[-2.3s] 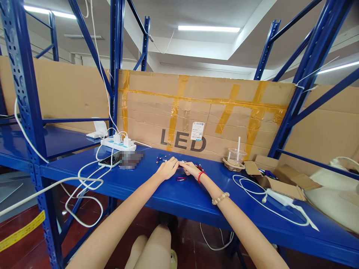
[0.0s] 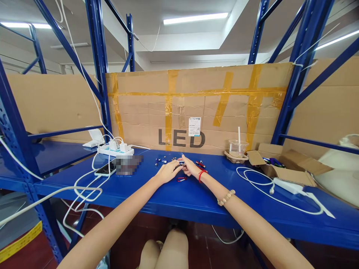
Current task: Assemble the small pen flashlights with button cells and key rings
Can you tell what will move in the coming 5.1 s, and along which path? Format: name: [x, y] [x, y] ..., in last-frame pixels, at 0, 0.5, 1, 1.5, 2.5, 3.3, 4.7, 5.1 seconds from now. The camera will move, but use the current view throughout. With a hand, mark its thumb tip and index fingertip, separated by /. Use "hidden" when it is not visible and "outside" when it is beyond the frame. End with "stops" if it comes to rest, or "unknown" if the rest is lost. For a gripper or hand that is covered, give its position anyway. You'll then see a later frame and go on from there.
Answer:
left hand: [182, 166]/[182, 168] [184, 159]/[186, 157] [187, 162]/[193, 161] [184, 165]/[187, 166] [184, 171]/[184, 173] [184, 167]/[186, 168] [184, 165]/[188, 165] [183, 164]/[187, 164]
right hand: [180, 154]/[177, 161] [181, 150]/[179, 150] [186, 161]/[185, 157] [187, 163]/[186, 164] [186, 168]/[188, 166] [186, 163]/[188, 166] [187, 162]/[188, 167] [188, 164]/[186, 164]

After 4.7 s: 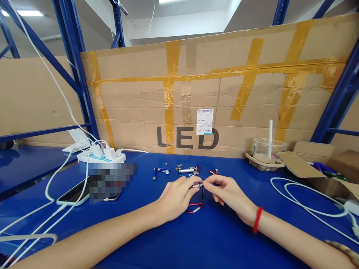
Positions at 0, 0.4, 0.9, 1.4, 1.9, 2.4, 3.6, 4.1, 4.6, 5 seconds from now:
black pen flashlight with key ring: [197, 185] [196, 183] [198, 192] [196, 192] [196, 187] [200, 189] [202, 196] [210, 198] [209, 184] [206, 186]
left hand: [197, 186]/[203, 184] [195, 183]/[201, 181] [199, 193]/[201, 198] [195, 192]/[196, 196] [196, 189]/[204, 188] [198, 190]/[202, 189] [201, 199]/[211, 189] [215, 213]/[221, 194] [197, 183]/[205, 176] [198, 187]/[204, 182]
right hand: [202, 181]/[203, 186] [204, 186]/[200, 182] [207, 191]/[206, 199] [202, 193]/[208, 198] [200, 188]/[205, 194] [205, 181]/[195, 172] [190, 201]/[186, 195] [193, 194]/[195, 205] [204, 181]/[196, 178] [203, 184]/[200, 168]

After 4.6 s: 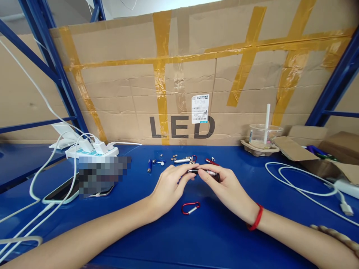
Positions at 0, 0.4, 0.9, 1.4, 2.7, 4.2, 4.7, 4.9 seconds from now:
black pen flashlight with key ring: [204, 173] [201, 176] [200, 176] [200, 180] stops
left hand: [192, 173]/[200, 166] [193, 177]/[199, 172] [193, 179]/[201, 174] [195, 180]/[202, 179] [178, 159]/[186, 159] [179, 160]/[188, 161] [180, 161]/[189, 162] [183, 164]/[191, 164]
right hand: [199, 171]/[191, 168] [198, 174]/[196, 158] [199, 173]/[196, 157] [197, 174]/[198, 189] [193, 176]/[190, 183] [192, 179]/[189, 184] [191, 181]/[189, 187] [191, 182]/[190, 188]

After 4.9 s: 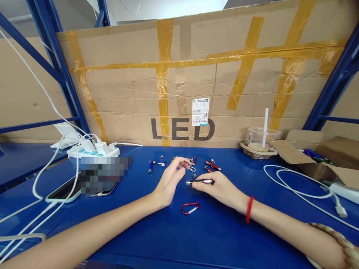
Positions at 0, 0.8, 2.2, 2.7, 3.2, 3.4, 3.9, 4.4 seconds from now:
black pen flashlight with key ring: [201, 182] [200, 182] [161, 156] [154, 160] [147, 165] [144, 166] stops
left hand: [184, 165]/[191, 165] [189, 172]/[195, 171] [211, 231]/[203, 200] [193, 215]/[191, 184] [194, 210]/[191, 183] [192, 196]/[185, 176] [185, 160]/[183, 162] [181, 159]/[181, 158]
right hand: [191, 183]/[190, 189] [191, 184]/[191, 191] [157, 158]/[158, 159] unknown

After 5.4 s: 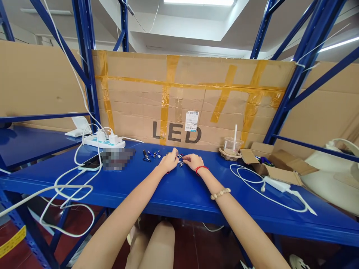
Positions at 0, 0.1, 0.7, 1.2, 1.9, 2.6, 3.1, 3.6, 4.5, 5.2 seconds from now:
right hand: [184, 160]/[181, 159] [184, 161]/[182, 160] [184, 163]/[183, 161] [183, 152]/[181, 152] [180, 153]/[180, 154] [178, 158]/[178, 159] [177, 157]/[177, 152] [184, 158]/[180, 157] [176, 162]/[177, 157] [176, 162]/[176, 160]

